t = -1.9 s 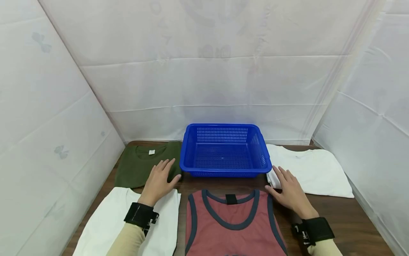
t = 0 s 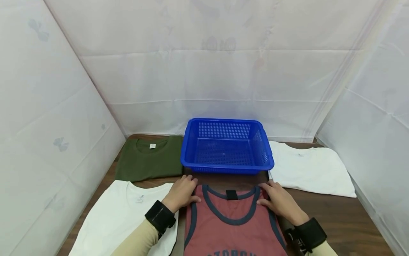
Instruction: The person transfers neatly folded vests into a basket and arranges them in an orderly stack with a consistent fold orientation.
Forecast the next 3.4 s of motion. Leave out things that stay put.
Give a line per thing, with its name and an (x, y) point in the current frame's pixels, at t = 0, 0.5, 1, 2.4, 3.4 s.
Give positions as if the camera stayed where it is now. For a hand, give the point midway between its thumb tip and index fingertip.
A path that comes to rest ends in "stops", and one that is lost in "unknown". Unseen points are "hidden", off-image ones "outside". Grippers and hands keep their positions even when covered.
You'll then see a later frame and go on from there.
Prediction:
red tank top with dark trim: (233, 226) (232, 223) (231, 213) (229, 210) (227, 203)
left hand: (193, 195) (192, 194) (194, 185) (179, 178) (183, 178)
right hand: (253, 195) (254, 196) (254, 191) (264, 179) (262, 179)

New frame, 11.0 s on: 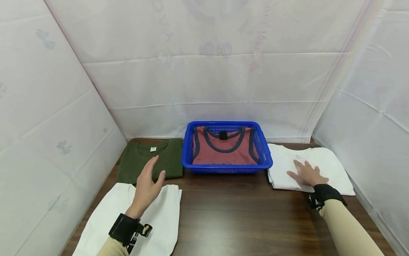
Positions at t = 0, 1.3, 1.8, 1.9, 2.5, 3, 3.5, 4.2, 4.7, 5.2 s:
folded white shirt: (309, 169) (311, 193) (312, 204) (312, 206) (309, 207) (310, 207) (308, 207) (298, 209) (287, 211) (276, 214)
left hand: (154, 164) (156, 169) (156, 169) (156, 169) (155, 170) (155, 171) (155, 171) (159, 174) (162, 175) (172, 180)
right hand: (288, 168) (290, 191) (291, 202) (291, 204) (317, 185) (321, 188) (319, 191) (308, 193) (299, 194) (290, 197)

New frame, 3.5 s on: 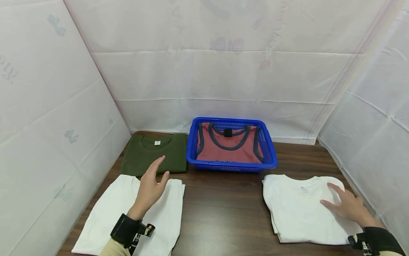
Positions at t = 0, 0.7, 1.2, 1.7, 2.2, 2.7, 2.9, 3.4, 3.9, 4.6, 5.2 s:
folded white shirt: (311, 208) (300, 210) (289, 212) (278, 214) (264, 215) (252, 215) (248, 215) (242, 215) (239, 214) (236, 213) (234, 210)
left hand: (160, 165) (164, 168) (167, 170) (177, 175) (183, 180) (189, 182) (190, 183) (191, 183) (192, 183) (193, 186) (198, 193)
right hand: (322, 193) (312, 194) (303, 195) (293, 197) (281, 197) (270, 198) (266, 198) (260, 198) (257, 198) (258, 194) (257, 194)

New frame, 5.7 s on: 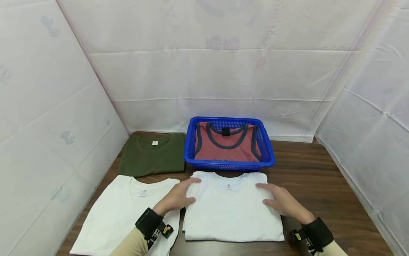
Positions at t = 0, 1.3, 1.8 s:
folded white shirt: (231, 206) (230, 199) (232, 188)
left hand: (193, 191) (184, 184) (183, 176)
right hand: (255, 194) (265, 191) (268, 182)

